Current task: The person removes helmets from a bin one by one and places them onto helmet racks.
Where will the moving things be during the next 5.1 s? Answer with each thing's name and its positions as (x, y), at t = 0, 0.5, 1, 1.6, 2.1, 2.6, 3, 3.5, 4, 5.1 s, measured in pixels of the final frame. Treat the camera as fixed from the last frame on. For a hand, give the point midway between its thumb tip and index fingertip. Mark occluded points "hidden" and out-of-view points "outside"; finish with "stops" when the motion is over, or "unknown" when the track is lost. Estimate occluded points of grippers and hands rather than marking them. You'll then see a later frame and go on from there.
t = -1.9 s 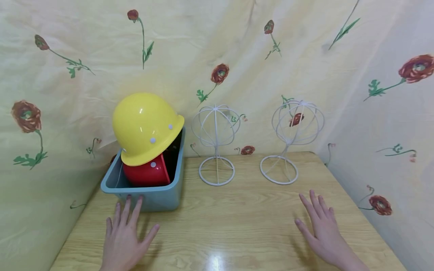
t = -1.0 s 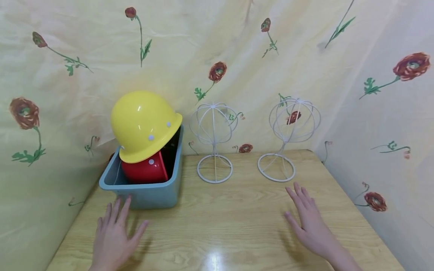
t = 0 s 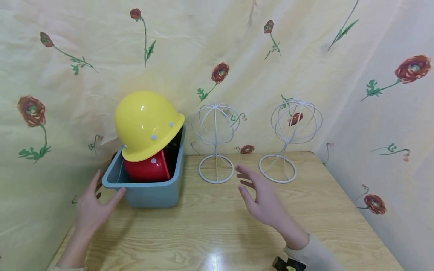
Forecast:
yellow hard hat: (147, 126) (147, 126) (147, 126) (147, 126) (147, 126) (147, 126) (147, 126) (148, 124) (147, 123) (149, 114)
left hand: (117, 179) (123, 169) (126, 168) (127, 171) stops
right hand: (246, 176) (219, 173) (189, 173) (165, 169) (156, 164) (149, 163) (143, 159) (144, 155) (146, 152) (160, 139)

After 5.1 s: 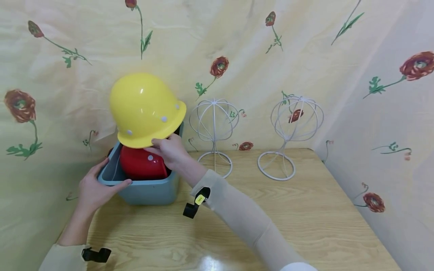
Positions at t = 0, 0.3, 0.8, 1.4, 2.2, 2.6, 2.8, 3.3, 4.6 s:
yellow hard hat: (145, 110) (146, 108) (151, 99) (168, 85) (194, 77) (205, 75) (212, 74) (228, 72) (258, 70)
right hand: (157, 136) (162, 135) (171, 130) (188, 120) (212, 114) (222, 111) (229, 111) (241, 110) (266, 106)

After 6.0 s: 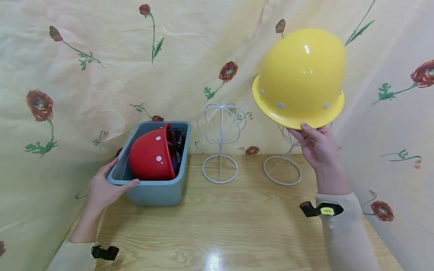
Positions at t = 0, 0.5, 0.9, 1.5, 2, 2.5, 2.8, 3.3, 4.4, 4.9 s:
yellow hard hat: (301, 80) (309, 85) (314, 88) (320, 94) (319, 99) (317, 104) (315, 108) (313, 112) (307, 117) hidden
right hand: (309, 116) (316, 120) (322, 122) (329, 125) (330, 129) (327, 132) (326, 135) (325, 138) (322, 144) unknown

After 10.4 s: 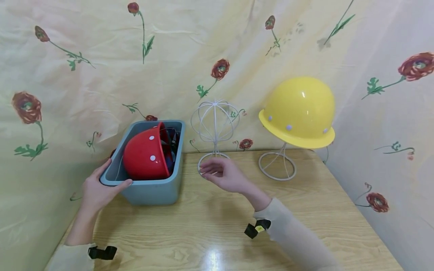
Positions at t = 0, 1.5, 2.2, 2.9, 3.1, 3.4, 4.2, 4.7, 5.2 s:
red hard hat: (146, 154) (146, 154) (146, 151) (145, 152) (146, 153) (146, 153) (144, 139) (150, 122) (156, 111)
right hand: (209, 173) (170, 165) (169, 149) (168, 159) (168, 158) (167, 151) (178, 139) (188, 133) (196, 127)

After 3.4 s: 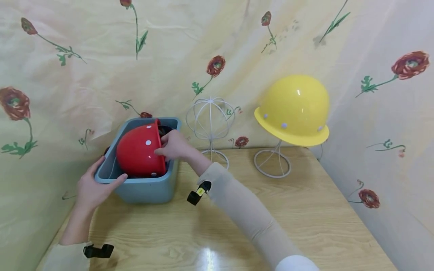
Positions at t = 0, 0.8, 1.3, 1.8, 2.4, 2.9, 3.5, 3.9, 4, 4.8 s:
red hard hat: (140, 151) (138, 136) (145, 119) (150, 108) (157, 93) (179, 82) (198, 78) (208, 76) (210, 77) (216, 80)
right hand: (162, 149) (173, 137) (183, 130) (191, 124) (199, 117) (213, 112) (227, 108) (231, 109) (233, 109) (237, 112)

